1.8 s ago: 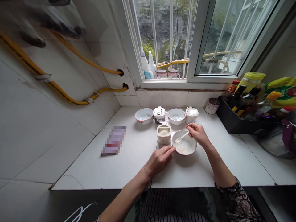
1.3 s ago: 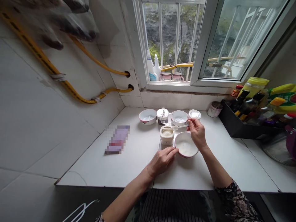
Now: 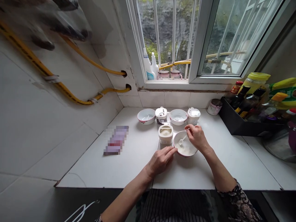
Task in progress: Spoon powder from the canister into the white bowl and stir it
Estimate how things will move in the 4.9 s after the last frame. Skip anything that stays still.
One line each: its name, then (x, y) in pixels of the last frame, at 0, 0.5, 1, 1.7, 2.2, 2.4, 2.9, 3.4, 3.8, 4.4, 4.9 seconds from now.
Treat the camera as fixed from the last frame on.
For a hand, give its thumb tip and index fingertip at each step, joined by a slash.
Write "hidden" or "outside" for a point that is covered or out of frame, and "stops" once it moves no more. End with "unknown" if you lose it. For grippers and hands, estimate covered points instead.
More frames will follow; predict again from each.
small white plastic spoon: (183, 139) (182, 139) (184, 138) (172, 130) (185, 133) (182, 139) (183, 138) (181, 127) (178, 126) (182, 140) (181, 141)
right hand: (187, 129)/(184, 131) (186, 129)/(184, 131) (189, 127)/(187, 129) (180, 127)/(175, 127) (190, 126)/(188, 126) (186, 131)/(182, 133) (188, 129)/(185, 130) (188, 120)/(186, 122) (188, 122)/(185, 121) (187, 131)/(183, 132) (185, 132)/(182, 133)

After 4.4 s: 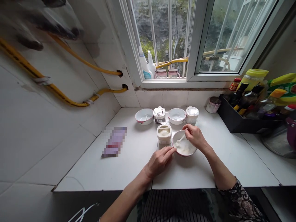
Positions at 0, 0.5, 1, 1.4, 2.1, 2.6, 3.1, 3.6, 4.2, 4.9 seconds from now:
small white plastic spoon: (181, 139) (180, 140) (183, 136) (184, 136) (171, 129) (184, 135) (183, 139) (182, 143) (184, 137) (172, 128)
right hand: (186, 130)/(182, 132) (184, 131)/(180, 133) (189, 128)/(187, 128) (190, 128)/(188, 128) (177, 125)/(173, 125) (189, 124)/(187, 126) (187, 128)/(184, 131) (185, 132)/(182, 135) (188, 127)/(186, 128) (178, 127)/(174, 128)

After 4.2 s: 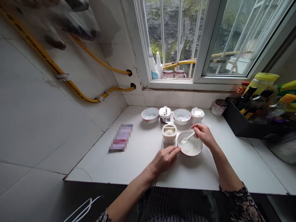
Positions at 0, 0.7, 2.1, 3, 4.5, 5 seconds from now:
small white plastic spoon: (188, 138) (177, 128) (187, 139) stops
right hand: (193, 128)/(191, 129) (184, 127)/(179, 128) (192, 130)/(191, 132) (193, 129)/(192, 131) (195, 129)/(192, 131) (193, 130)/(190, 132)

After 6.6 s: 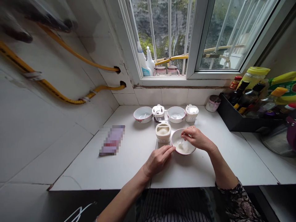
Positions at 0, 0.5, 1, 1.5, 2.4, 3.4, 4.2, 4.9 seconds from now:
small white plastic spoon: (182, 142) (187, 132) (190, 141) (192, 139) (184, 141) (179, 139) (182, 135) (168, 126)
right hand: (182, 134)/(182, 139) (189, 130)/(188, 136) (190, 132)/(190, 139) (192, 131)/(192, 138) (186, 132)/(186, 138) (182, 133)/(183, 140) (187, 127)/(187, 130) (175, 126)/(172, 128)

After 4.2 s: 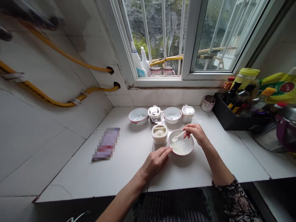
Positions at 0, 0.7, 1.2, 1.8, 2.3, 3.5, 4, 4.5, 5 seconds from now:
small white plastic spoon: (179, 136) (164, 128) (180, 135) (178, 139) (178, 139) (179, 136) (173, 124) (173, 125) (180, 140)
right hand: (184, 128)/(183, 131) (171, 128)/(169, 129) (183, 128)/(183, 132) (181, 132)/(180, 137) (182, 130)/(182, 135) (183, 129)/(183, 132) (180, 119)/(179, 122) (182, 121)/(180, 123) (181, 132)/(184, 139)

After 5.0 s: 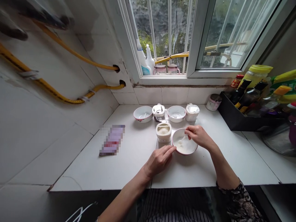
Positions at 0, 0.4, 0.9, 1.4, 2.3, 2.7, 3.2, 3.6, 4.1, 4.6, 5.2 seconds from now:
small white plastic spoon: (184, 139) (183, 137) (184, 132) (169, 128) (182, 138) (183, 137) (184, 132) (169, 128) (186, 135) (179, 137) (184, 140)
right hand: (186, 131)/(188, 138) (188, 127)/(188, 131) (189, 124)/(189, 128) (177, 128)/(173, 131) (185, 131)/(185, 136) (187, 129)/(187, 133) (189, 125)/(189, 128) (177, 127)/(174, 130) (190, 128)/(190, 132) (182, 132)/(182, 136) (185, 132)/(186, 136)

